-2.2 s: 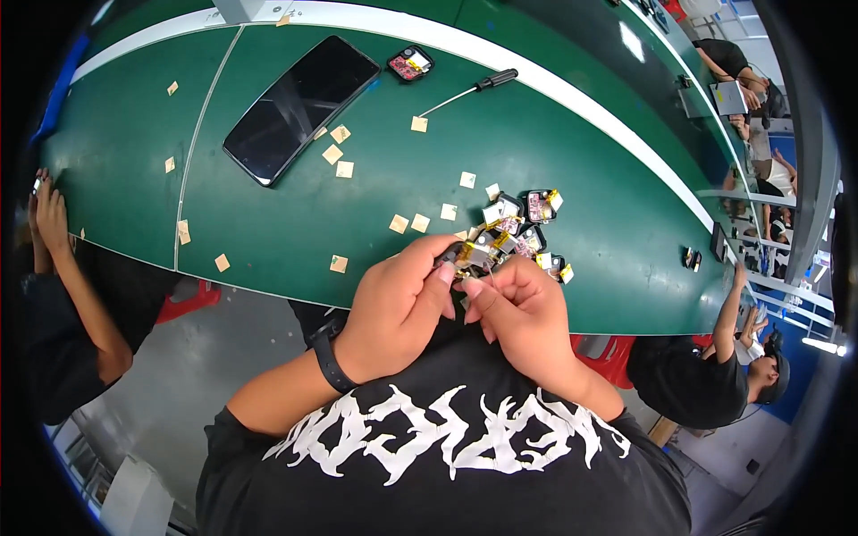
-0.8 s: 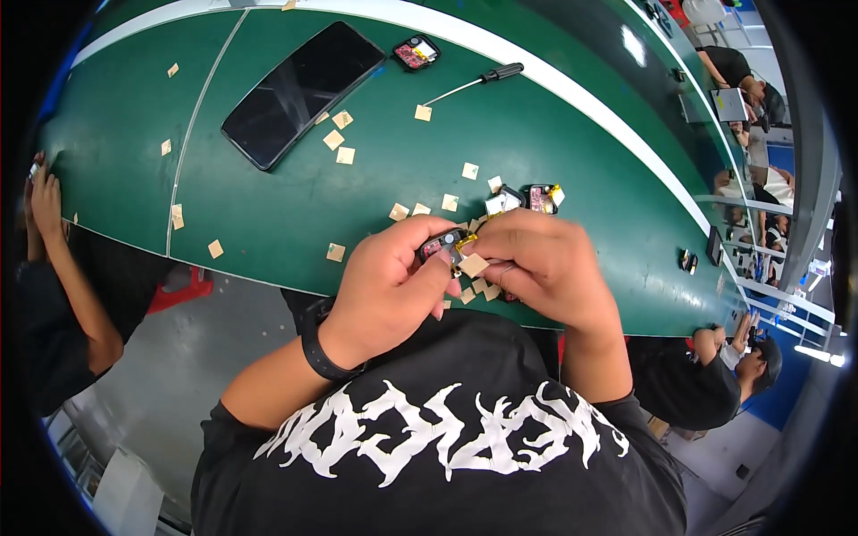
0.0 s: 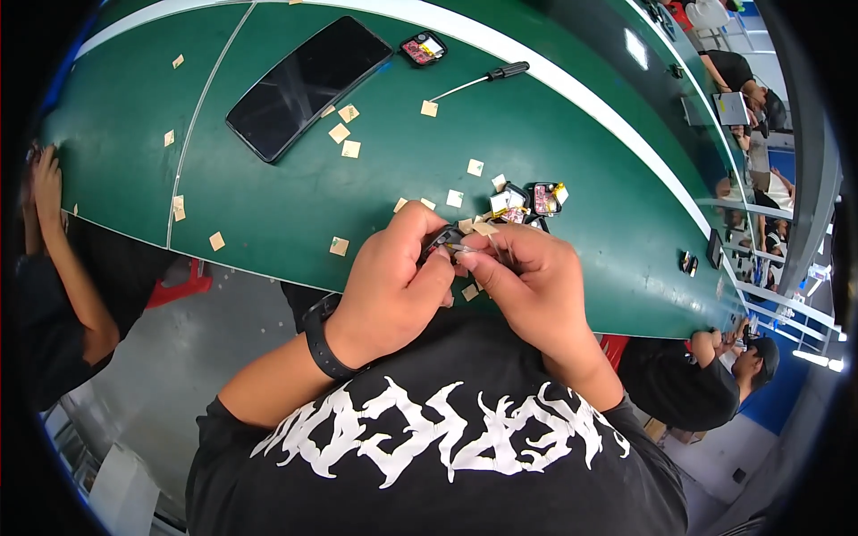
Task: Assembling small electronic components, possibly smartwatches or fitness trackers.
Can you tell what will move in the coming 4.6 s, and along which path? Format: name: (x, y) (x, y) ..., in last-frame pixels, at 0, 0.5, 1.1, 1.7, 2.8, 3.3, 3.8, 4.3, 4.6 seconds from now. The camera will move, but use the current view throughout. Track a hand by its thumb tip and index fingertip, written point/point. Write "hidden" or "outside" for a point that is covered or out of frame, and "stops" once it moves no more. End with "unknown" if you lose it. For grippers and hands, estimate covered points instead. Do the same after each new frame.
black smartwatch case with battery: (446, 243) (441, 248) (421, 249) (139, 139) stops
black smartwatch case with battery: (509, 202) (509, 202) (509, 202) (512, 208) (436, 222) (432, 233) (431, 231) (440, 242) (441, 225)
metal tweezers: (504, 256) (504, 249) (516, 223) (527, 200) (468, 238) (469, 244) (468, 243) (499, 240) (518, 238)
left hand: (439, 251)/(447, 242) (432, 272)/(447, 251) (427, 255)/(434, 241) (134, 128)/(126, 116) (435, 239)/(445, 192) (429, 245)/(435, 216) (430, 246)/(430, 222) (440, 251)/(450, 222) (436, 239)/(448, 204)
right hand: (468, 257)/(465, 247) (451, 260)/(462, 256) (479, 242)/(481, 233) (502, 227)/(513, 183) (478, 237)/(474, 277) (452, 253)/(447, 274) (452, 255)/(452, 275) (442, 252)/(443, 219) (475, 241)/(484, 233)

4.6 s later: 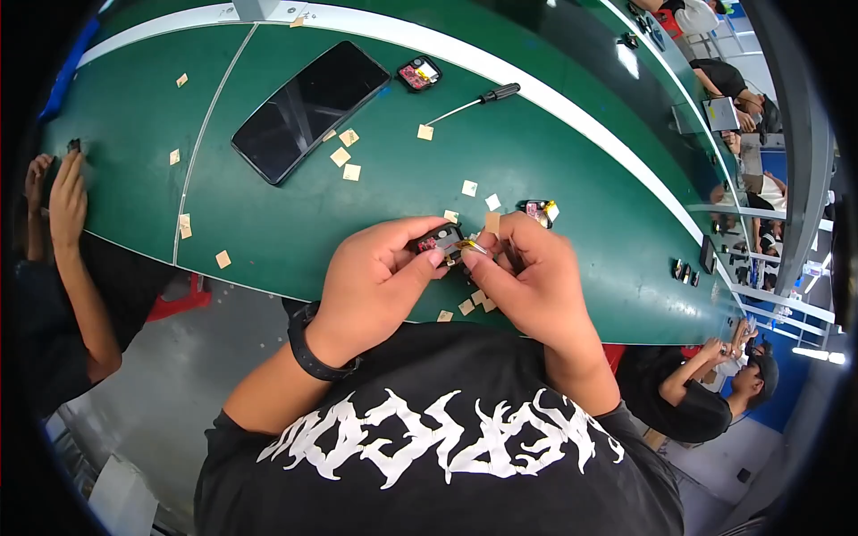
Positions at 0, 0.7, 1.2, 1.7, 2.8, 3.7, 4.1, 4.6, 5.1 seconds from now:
black smartwatch case with battery: (438, 244) (435, 246) (435, 244) (436, 246) (426, 241) (425, 241) (427, 242) (438, 267) (424, 268)
metal tweezers: (511, 255) (497, 260) (488, 273) (493, 267) hidden (583, 238) (585, 238) (497, 261) (518, 245)
left hand: (434, 257)/(444, 224) (433, 255)/(441, 231) (432, 256)/(442, 228) (432, 258)/(442, 230) (425, 259)/(436, 223) (431, 247)/(433, 221) (426, 251)/(435, 220) (432, 280)/(431, 247) (422, 287)/(429, 250)
right hand: (471, 259)/(479, 251) (465, 259)/(468, 238) (469, 269)/(468, 247) (458, 265)/(464, 255) (448, 247)/(464, 245) (557, 231)/(563, 217) (551, 231)/(557, 220) (453, 264)/(460, 262) (471, 264)/(477, 256)

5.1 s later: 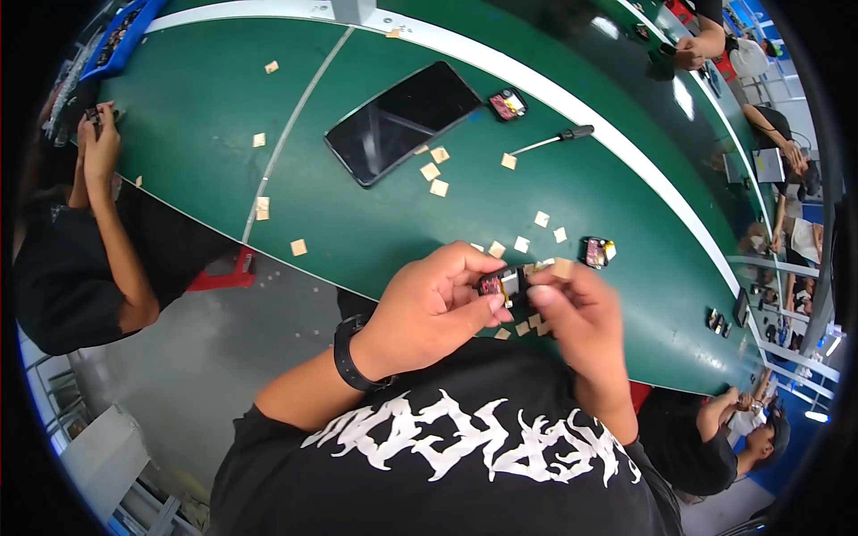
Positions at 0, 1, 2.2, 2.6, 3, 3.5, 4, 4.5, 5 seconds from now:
black smartwatch case with battery: (501, 285) (231, 117) stops
black smartwatch case with battery: (597, 251) (577, 247) (512, 262) (512, 265) (515, 270) (519, 267) (511, 260) stops
metal tweezers: (578, 277) (608, 258) hidden hidden (543, 285) (550, 285) (557, 286) (563, 286) (563, 292)
left hand: (489, 303)/(500, 269) (453, 247)/(463, 208) (492, 275)/(495, 240) (495, 277)/(499, 244) (500, 278)/(508, 255) (503, 275)/(506, 261) (503, 272)/(503, 252) (505, 269)/(503, 246) (502, 269)/(500, 254)
right hand: (536, 288)/(540, 282) (579, 255)/(598, 249) (550, 276)/(540, 307) (535, 297)/(526, 301) (533, 294)/(526, 295) (533, 288)/(541, 291) (541, 287)/(554, 273) (526, 281)/(536, 277) (528, 282)/(534, 267)

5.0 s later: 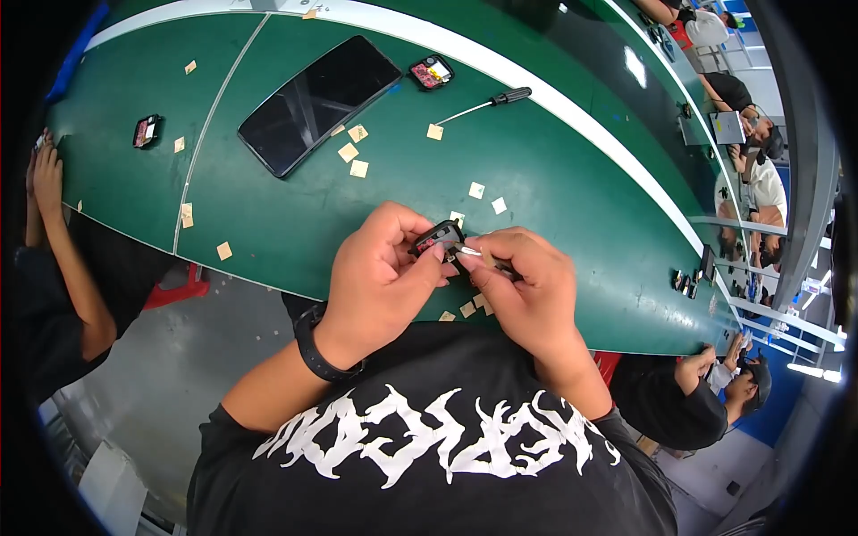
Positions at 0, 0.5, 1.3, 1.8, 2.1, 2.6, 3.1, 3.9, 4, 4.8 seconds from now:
black smartwatch case with battery: (438, 241) (438, 245) (439, 253) (425, 231) (425, 233) (420, 227) (164, 146) stops
black smartwatch case with battery: (478, 270) (478, 270) (478, 270) (478, 270) (477, 266) (477, 271) (474, 264) (434, 242) (435, 244) (444, 251)
metal tweezers: (505, 268) (499, 266) (534, 255) (554, 248) (506, 269) (490, 265) (477, 272) hidden hidden (475, 260)
left hand: (435, 250)/(432, 234) (435, 255)/(433, 240) (435, 268)/(436, 247) (428, 240)/(423, 214) (428, 239)/(427, 214) (410, 230)/(413, 203) (161, 150)/(144, 133) (437, 272)/(450, 269) (437, 274)/(452, 274) (438, 285)/(469, 295)
right hand: (466, 261)/(470, 244) (458, 260)/(461, 250) (445, 251)/(467, 250) (512, 242)/(521, 237) (481, 279)/(496, 244) (484, 296)/(481, 234) (469, 285)/(485, 239) (499, 269)/(488, 255) (496, 270)/(484, 259) (479, 274)/(484, 276)

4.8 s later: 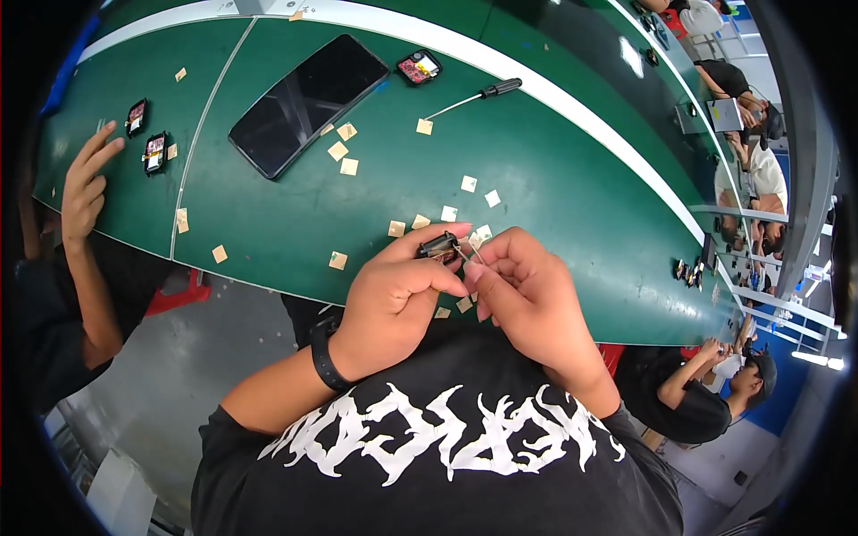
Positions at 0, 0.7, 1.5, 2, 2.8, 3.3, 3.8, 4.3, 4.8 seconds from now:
metal tweezers: (469, 255) (470, 253) (488, 277) hidden hidden (460, 255) (460, 249) (457, 250) (489, 273)
left hand: (432, 280)/(464, 290) (427, 278)/(456, 290) (430, 279)/(453, 295) (428, 282)/(453, 295) (435, 275)/(450, 290) (432, 278)/(453, 292) (428, 276)/(451, 291) (428, 271)/(451, 282) (435, 263)/(433, 198)
right hand: (474, 268)/(479, 271) (459, 261)/(474, 265) (457, 272)/(458, 248) (459, 268)/(452, 242) (477, 289)/(471, 270) (470, 273)/(474, 276) (456, 263)/(465, 268) (460, 264)/(473, 255) (450, 284)/(457, 255)

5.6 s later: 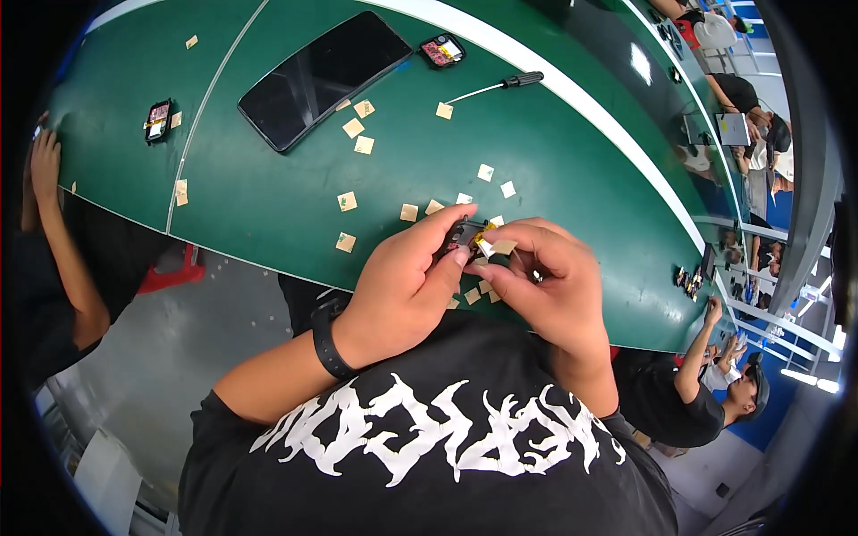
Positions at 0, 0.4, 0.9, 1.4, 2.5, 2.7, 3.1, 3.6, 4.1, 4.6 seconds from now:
black smartwatch case with battery: (464, 237) (466, 241) (470, 242) (474, 247) (148, 129) (140, 133) (173, 99) stops
black smartwatch case with battery: hidden hidden hidden hidden (524, 251) (517, 258) (471, 276) (449, 259) (448, 259) (454, 242)
metal tweezers: (527, 267) (533, 267) (525, 264) hidden (519, 254) (511, 255) (493, 272) hidden hidden hidden
left hand: (460, 255)/(471, 210) (463, 255)/(477, 222) (469, 258)/(486, 226) (467, 267)/(483, 230) (146, 128)/(146, 124) (143, 126)/(123, 116) (450, 298)/(465, 245) (426, 272)/(434, 249) (433, 270)/(438, 248) (427, 257)/(420, 235)
right hand: (489, 266)/(488, 239) (498, 266)/(495, 241) (487, 263)/(483, 247) (474, 254)/(497, 241) (515, 262)/(534, 236) (509, 261)/(516, 243) (465, 285)/(476, 248) (725, 417)/(728, 407) (741, 469)/(748, 453) (498, 272)/(492, 290)

